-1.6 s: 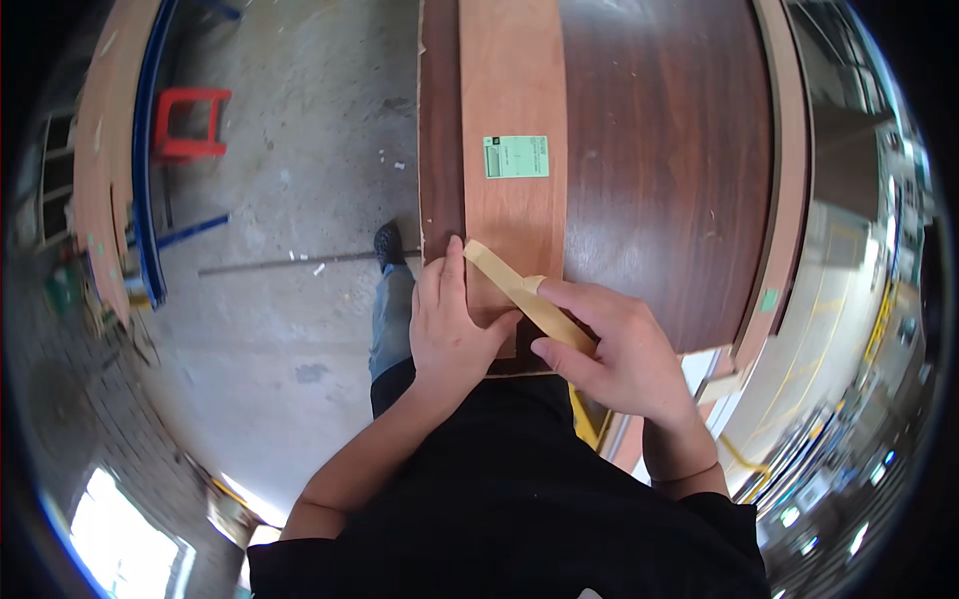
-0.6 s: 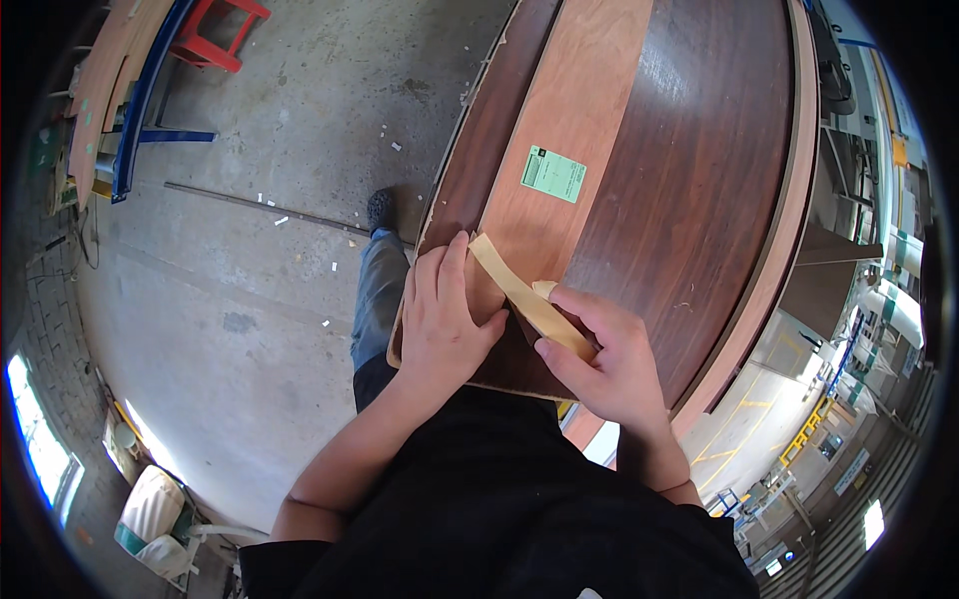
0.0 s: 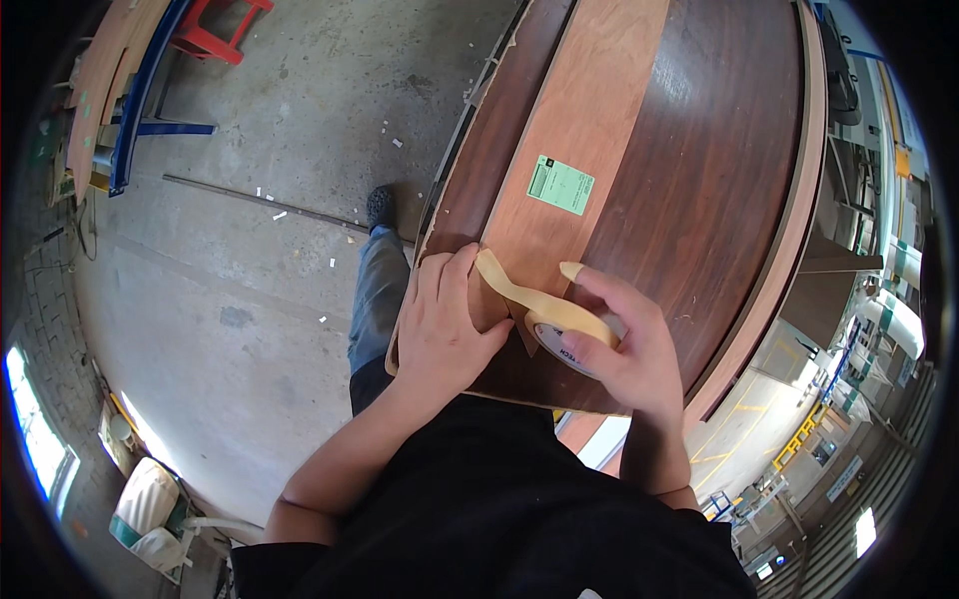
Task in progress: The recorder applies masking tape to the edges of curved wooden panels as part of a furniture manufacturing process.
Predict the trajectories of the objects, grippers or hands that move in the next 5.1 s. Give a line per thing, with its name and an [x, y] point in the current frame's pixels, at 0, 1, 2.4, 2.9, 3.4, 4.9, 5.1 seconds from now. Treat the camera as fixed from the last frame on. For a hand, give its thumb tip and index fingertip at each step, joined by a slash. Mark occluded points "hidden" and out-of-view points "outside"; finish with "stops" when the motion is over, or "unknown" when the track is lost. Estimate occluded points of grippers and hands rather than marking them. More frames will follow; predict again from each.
roll of masking tape: [572, 332] [566, 331] [568, 328] [571, 329] [586, 342] [566, 359] [571, 361]
left hand: [502, 323]/[475, 244] [488, 317]/[478, 250] [481, 303]/[488, 257] [483, 300]/[489, 259] [489, 299]/[486, 249] [491, 298]/[495, 267] [488, 295]/[491, 265]
right hand: [570, 338]/[573, 273] [582, 319]/[565, 254] [577, 314]/[565, 253] [582, 310]/[573, 255] [579, 352]/[579, 317] [559, 362]/[560, 338] [564, 362]/[565, 337]

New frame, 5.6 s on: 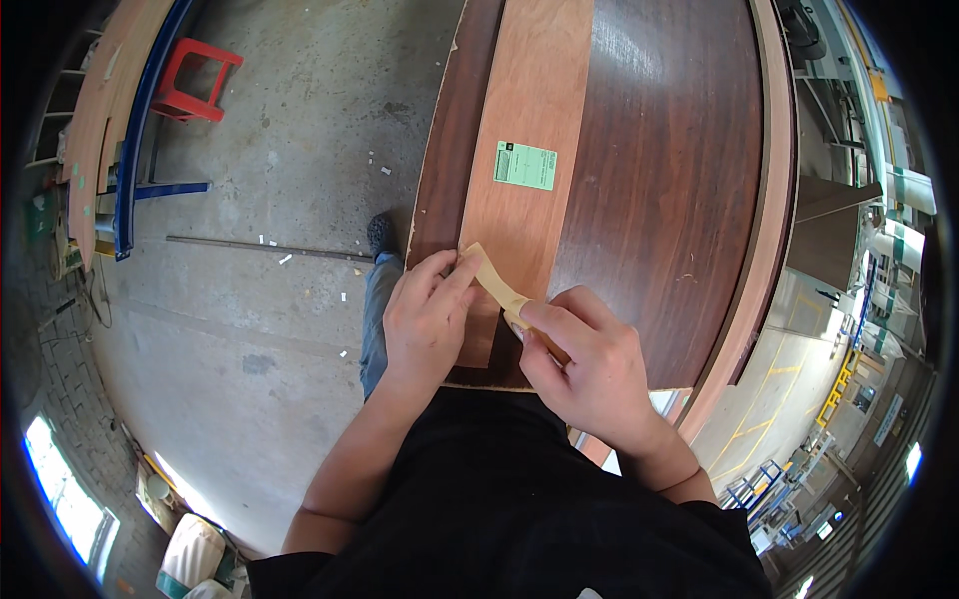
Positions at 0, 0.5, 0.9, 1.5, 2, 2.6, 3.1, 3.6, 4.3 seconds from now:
left hand: [469, 290]/[473, 253] [472, 292]/[470, 243] [467, 288]/[470, 240] [476, 285]/[471, 237] [474, 284]/[469, 242] [470, 287]/[455, 256] [471, 260]/[452, 255] [494, 260]/[454, 264] [489, 250]/[452, 266]
right hand: [538, 337]/[527, 313] [539, 353]/[530, 328] [537, 379]/[536, 343] [540, 365]/[534, 323] [543, 354]/[532, 312] stops

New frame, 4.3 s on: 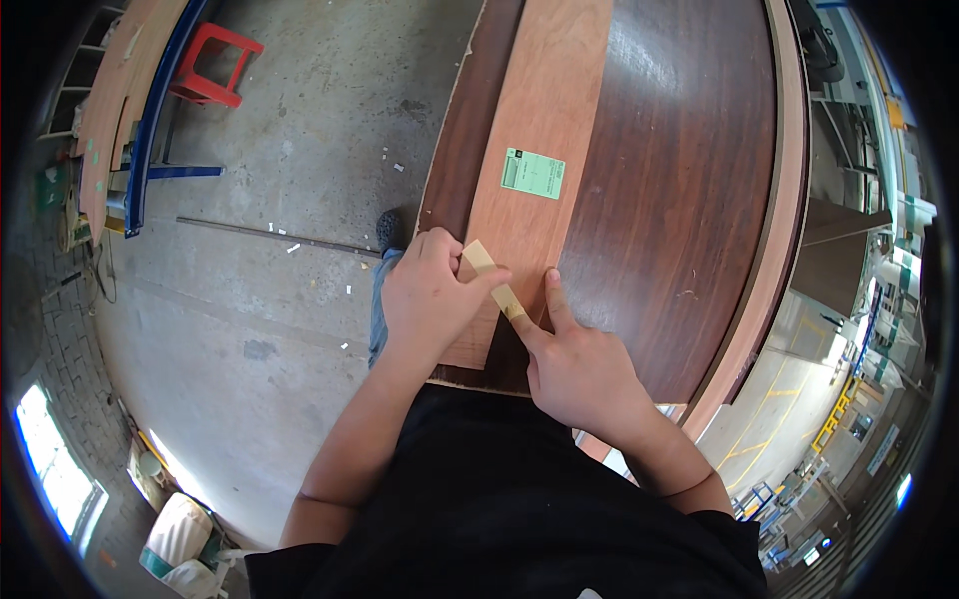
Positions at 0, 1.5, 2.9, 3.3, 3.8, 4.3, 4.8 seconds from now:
roll of masking tape: hidden [532, 358] hidden [554, 376] [610, 497] [668, 548] [620, 494]
long wooden panel with green label: [544, 130] [544, 130] [544, 130] [570, 63] [763, 118] [853, 167] [892, 193]
small angled wood piece: [474, 340] [474, 340] [474, 340] [474, 340] [553, 414] [597, 456] [651, 481]
left hand: [492, 254]/[454, 268] [476, 269]/[466, 252] [418, 253]/[496, 239] [457, 252]/[546, 298] [554, 297]/[659, 383] [609, 314]/[714, 410] [669, 350]/[754, 436]
right hand: [542, 355]/[524, 314] [543, 350]/[527, 320] [539, 359]/[523, 311] [544, 392]/[550, 353] [572, 521]/[632, 491] [638, 575]/[702, 522] [612, 524]/[658, 480]

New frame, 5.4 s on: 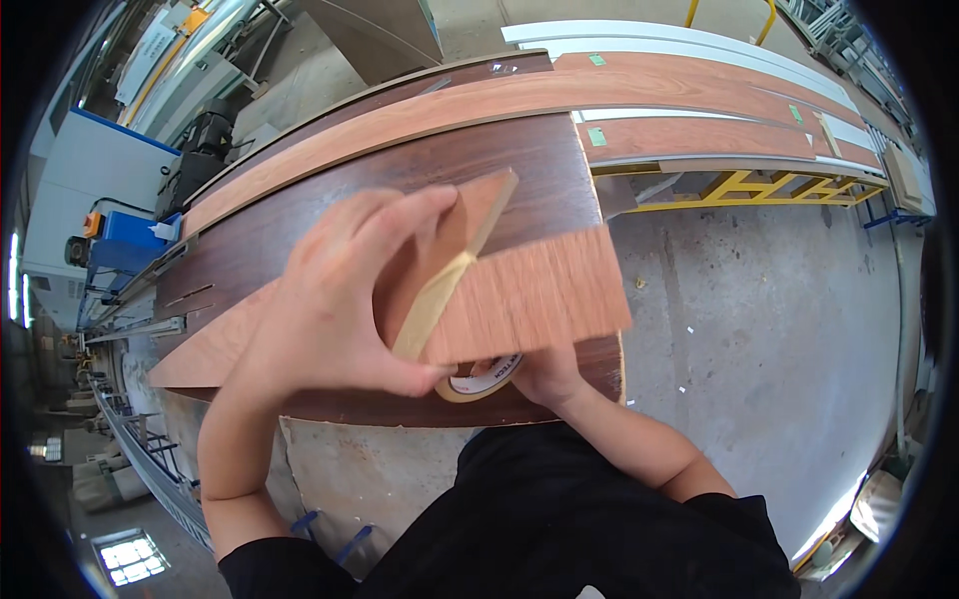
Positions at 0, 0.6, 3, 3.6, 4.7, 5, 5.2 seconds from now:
roll of masking tape: [479, 374] hidden [574, 426] [605, 429] [603, 430] [601, 423] [603, 417]
long wooden panel with green label: [247, 332] [281, 386] [311, 403] [437, 375] [439, 385] [428, 384] [427, 382]
small angled wood piece: [532, 295] [577, 365] [615, 371] [600, 343] stops
left hand: [433, 349]/[449, 197] [509, 387]/[529, 300] [285, 411]/[307, 386] [327, 384]/[341, 369] [326, 391]/[340, 375] [332, 391]/[345, 381] [337, 390]/[357, 393]
right hand: [519, 328]/[501, 302] [552, 293]/[533, 268] [588, 392]/[590, 372] [619, 382]/[612, 376] [633, 369]/[619, 349] [613, 382]/[616, 352] [608, 380]/[619, 347]

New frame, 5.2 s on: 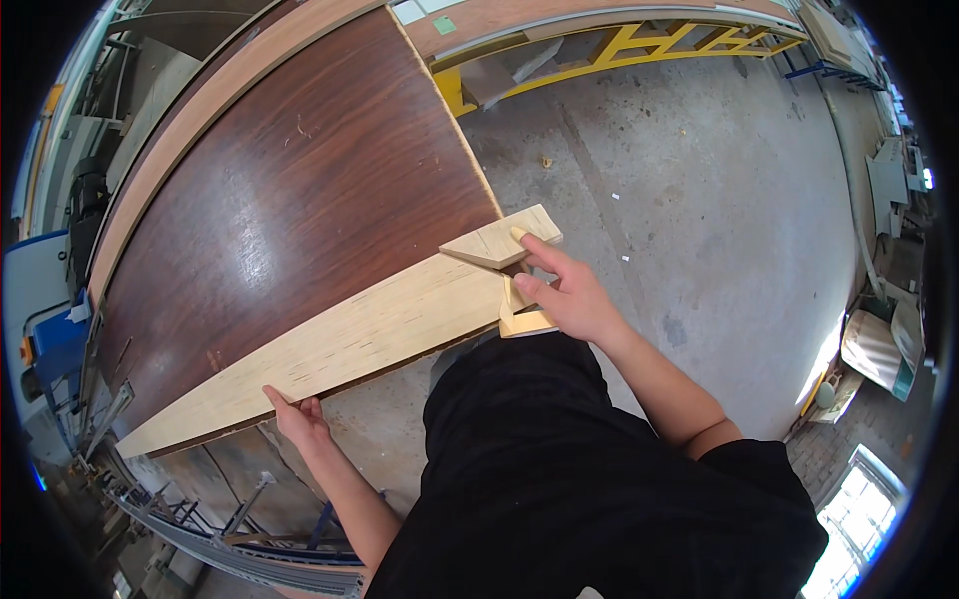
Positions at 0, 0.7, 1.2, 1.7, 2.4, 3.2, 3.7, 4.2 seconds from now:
roll of masking tape: [529, 323] [535, 327] [471, 308] [427, 283] [419, 249] [430, 257] [413, 280] [406, 285]
long wooden panel with green label: [333, 346] [324, 346] [312, 350] [283, 347] stops
small angled wood piece: [502, 240] [512, 238] [515, 235] [503, 242] [492, 245] [482, 244] stops
left hand: [263, 387]/[285, 382] [480, 280]/[459, 236] [465, 280]/[454, 245] [436, 297]/[408, 282] [429, 265]/[395, 251] [447, 290]/[427, 273] [438, 318]/[414, 310] [436, 323]/[412, 323]
right hand: [520, 280]/[524, 237] [537, 321]/[534, 274] [527, 265]/[500, 253] [516, 270]/[514, 239] [477, 265]/[480, 224] stops

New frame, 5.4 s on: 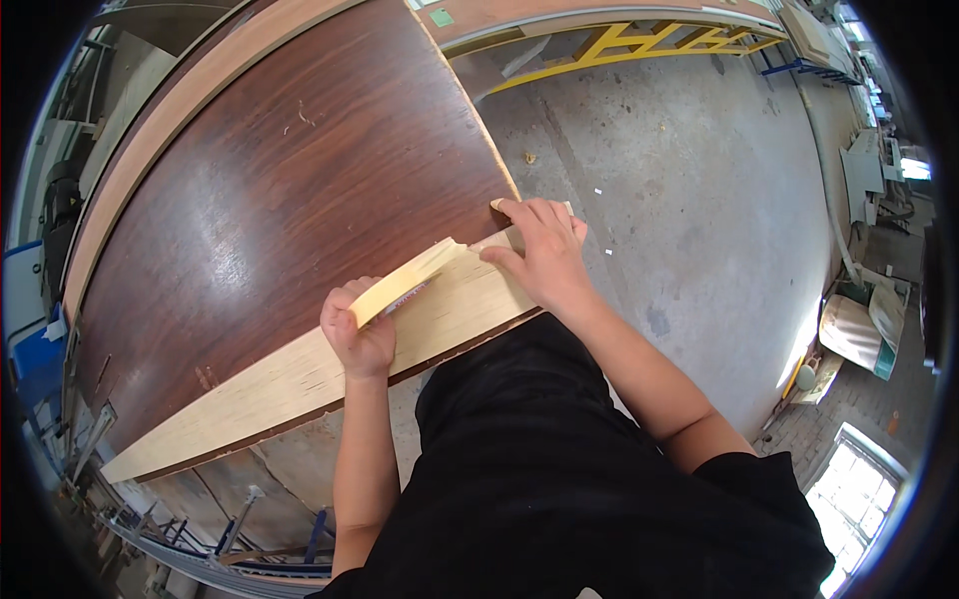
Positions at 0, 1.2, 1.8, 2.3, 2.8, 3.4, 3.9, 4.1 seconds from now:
roll of masking tape: [402, 285] [434, 254] [443, 245] [389, 280] [544, 312] [605, 241] [619, 198] [605, 201]
small angled wood piece: [506, 238] hidden hidden [531, 234] stops
left hand: [335, 313]/[356, 319] [403, 264]/[402, 278] [404, 257]/[405, 263] [323, 302]/[357, 305] [482, 353]/[486, 326] [485, 285]/[487, 284] [424, 296]/[421, 304] [419, 303]/[409, 311]
right hand: [490, 254]/[502, 206] [529, 255]/[493, 193] [543, 266]/[502, 207] [534, 227]/[528, 172] [571, 353]/[552, 318] [622, 253]/[571, 224] [619, 210]/[583, 180] [609, 214]/[577, 182]

